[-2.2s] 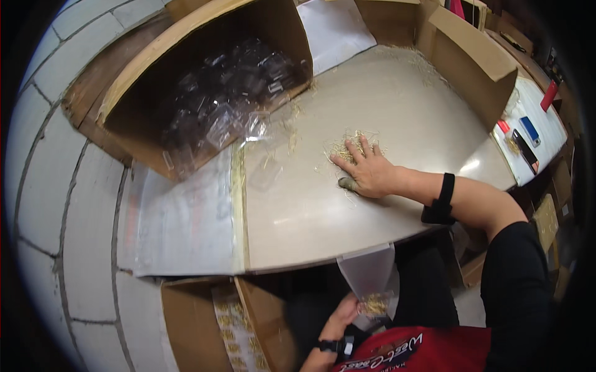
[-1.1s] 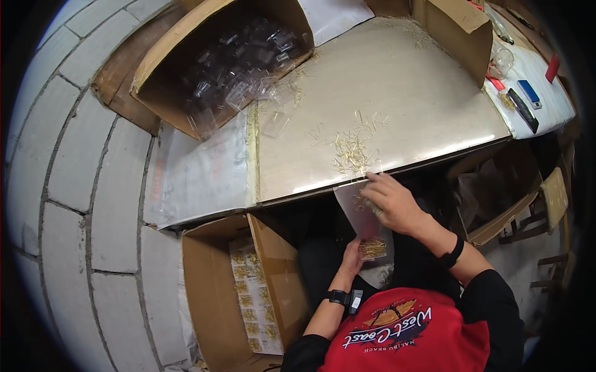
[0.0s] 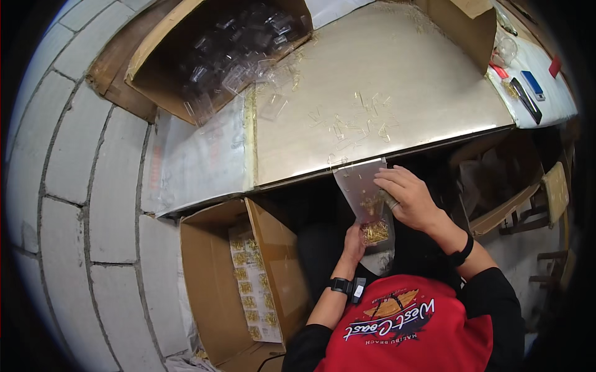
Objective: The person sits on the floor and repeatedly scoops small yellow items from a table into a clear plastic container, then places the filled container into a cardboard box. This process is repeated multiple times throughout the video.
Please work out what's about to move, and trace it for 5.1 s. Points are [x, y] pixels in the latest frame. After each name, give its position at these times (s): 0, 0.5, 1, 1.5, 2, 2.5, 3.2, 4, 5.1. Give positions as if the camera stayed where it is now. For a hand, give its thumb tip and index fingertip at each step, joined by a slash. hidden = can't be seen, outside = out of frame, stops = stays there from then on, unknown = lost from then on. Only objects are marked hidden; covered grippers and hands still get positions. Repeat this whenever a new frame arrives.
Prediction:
clear plastic container: [375, 233] [367, 237] [358, 238] [360, 233] [363, 224] [357, 228] [355, 216] [351, 219] [290, 245]
pile of small gold pins: [374, 226] [367, 237] [358, 240] [361, 234] [364, 225] [357, 229] [351, 219] [351, 219] [286, 248]
left hand: [359, 218]/[372, 217] [355, 219]/[367, 219] [345, 228]/[355, 224] [346, 215]/[360, 209] [349, 214]/[357, 207] [342, 212]/[355, 207] [342, 219]/[352, 196] [336, 214]/[343, 204] [271, 235]/[288, 225]
right hand: [387, 194]/[379, 181] [383, 239]/[368, 231] [384, 225]/[378, 208] [366, 230]/[360, 204] [384, 226]/[370, 205] [372, 242]/[361, 217] [374, 238]/[357, 218] [374, 222]/[366, 197] [319, 260]/[292, 242]

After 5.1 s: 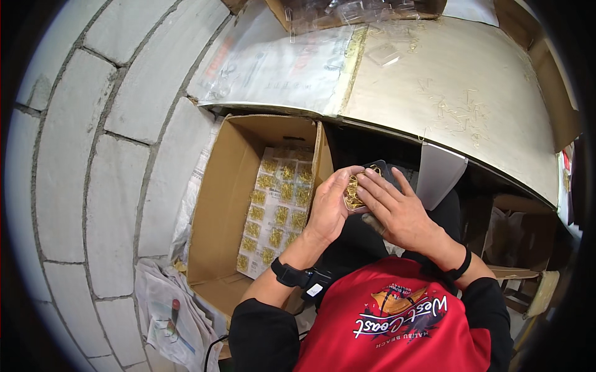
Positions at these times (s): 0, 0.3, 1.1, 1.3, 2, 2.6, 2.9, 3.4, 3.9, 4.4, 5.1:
clear plastic container: [355, 192] [352, 189] [271, 187] [252, 220] [298, 290] [301, 291] hidden hidden hidden hidden hidden
clear plastic container: [383, 55] [383, 55] [383, 55] [383, 55] [383, 55] [383, 55] [383, 55] [383, 55] [383, 55] [388, 61] [393, 150]
pile of small gold pins: [353, 193] [351, 189] [271, 187] [252, 220] [298, 290] [301, 291] hidden hidden hidden hidden hidden
left hand: [342, 172]/[361, 171] [332, 172]/[352, 170] [245, 177]/[267, 172] [236, 217]/[243, 214] [287, 289]/[289, 289] [287, 294]/[290, 296] [254, 227]/[256, 227] [285, 100]/[288, 108] [363, 59]/[349, 58] [385, 64]/[373, 47] [374, 169]/[401, 169]
right hand: [371, 221]/[360, 189] [360, 227]/[340, 207] [379, 201]/[361, 175] [416, 181]/[402, 161] [430, 178]/[420, 162] [435, 196]/[427, 178] [470, 146]/[469, 124] [533, 89]/[539, 83] [473, 59]/[473, 47] [452, 104]/[453, 85] [421, 94]/[426, 80]

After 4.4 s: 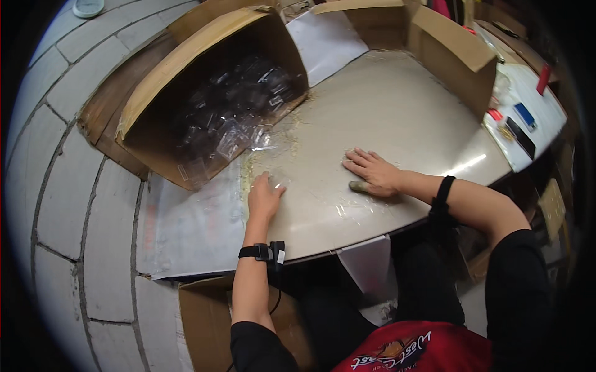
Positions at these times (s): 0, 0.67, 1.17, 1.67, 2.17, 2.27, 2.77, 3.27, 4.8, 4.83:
clear plastic container: [277, 183] [321, 260] [350, 307] [373, 294] [372, 296] [368, 299] [370, 299] [375, 294] [347, 307] [346, 303]
left hand: [278, 184]/[261, 172] [307, 293]/[330, 280] [336, 296]/[343, 292] [353, 276]/[374, 274] [353, 282]/[371, 281] [353, 282]/[370, 281] [365, 290]/[368, 285] [359, 275]/[374, 277] [337, 296]/[347, 293] [335, 294]/[347, 292]
right hand: [352, 186]/[346, 161] [321, 193]/[321, 175] [341, 192]/[345, 173] [363, 263]/[360, 241] [390, 294]/[377, 283] [382, 301]/[368, 292] [330, 200]/[334, 176] [358, 269]/[346, 253] [286, 180]/[283, 165] [289, 180]/[286, 164]

